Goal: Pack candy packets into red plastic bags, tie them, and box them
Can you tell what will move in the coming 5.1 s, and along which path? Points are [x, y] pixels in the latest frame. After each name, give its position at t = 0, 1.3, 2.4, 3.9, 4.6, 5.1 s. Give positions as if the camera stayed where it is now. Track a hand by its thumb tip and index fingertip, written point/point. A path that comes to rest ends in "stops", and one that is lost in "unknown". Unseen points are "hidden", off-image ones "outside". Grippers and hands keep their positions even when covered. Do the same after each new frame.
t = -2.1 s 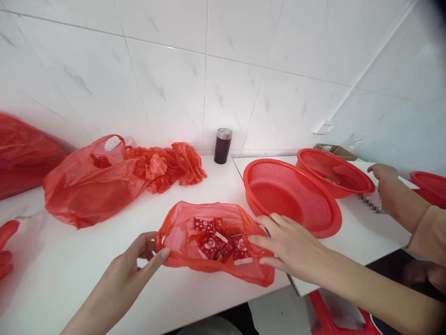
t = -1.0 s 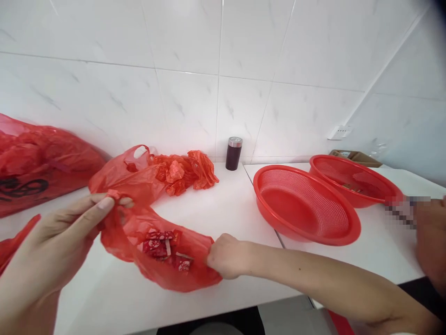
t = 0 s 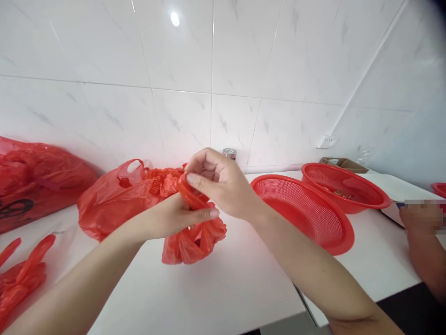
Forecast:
red plastic bag of candy: [194, 238] [196, 243] [204, 239] [65, 305] outside outside
tied red plastic bag of candy: [21, 281] [21, 281] [21, 281] [21, 281] outside outside
right hand: [193, 175]/[195, 172] [226, 215]/[233, 226] [227, 227]/[228, 226] [221, 228]/[229, 215] stops

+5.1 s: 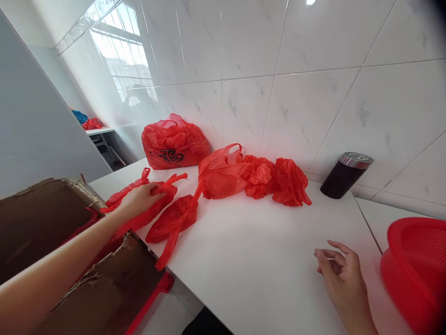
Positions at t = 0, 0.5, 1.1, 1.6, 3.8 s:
tied red plastic bag of candy: [149, 207] [176, 210] [152, 209] stops
tied red plastic bag of candy: [124, 195] [124, 195] [130, 201] [137, 198] hidden
left hand: [163, 190]/[159, 190] [178, 212]/[178, 205] [153, 188]/[151, 186] [147, 191]/[145, 186] unknown
right hand: [316, 250]/[328, 244] [316, 251]/[326, 245] [312, 251]/[322, 245] [311, 252]/[319, 246] [308, 253]/[313, 249]

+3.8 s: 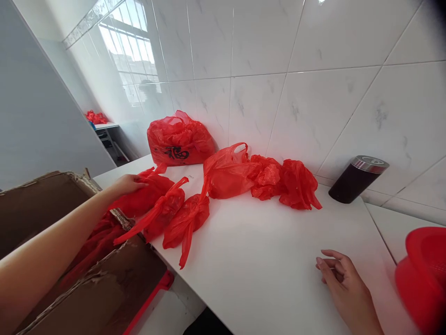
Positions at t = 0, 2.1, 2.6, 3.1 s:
red plastic bag of candy: [187, 221] [187, 221] [180, 220] [51, 266]

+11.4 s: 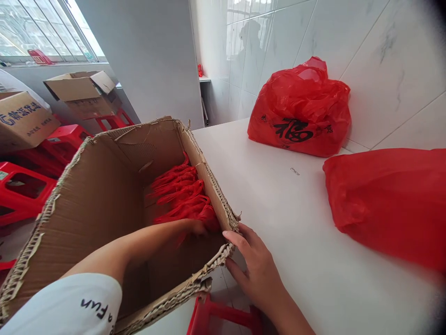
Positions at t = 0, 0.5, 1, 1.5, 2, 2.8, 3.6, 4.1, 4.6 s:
right hand: [231, 257]/[224, 234] [227, 256]/[222, 231] outside/[394, 330] unknown

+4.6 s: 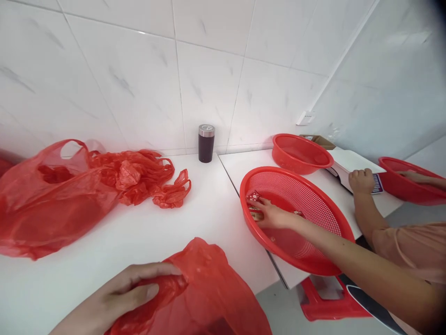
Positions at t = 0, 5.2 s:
left hand: [157, 283]/[171, 272] [180, 218]/[182, 235]

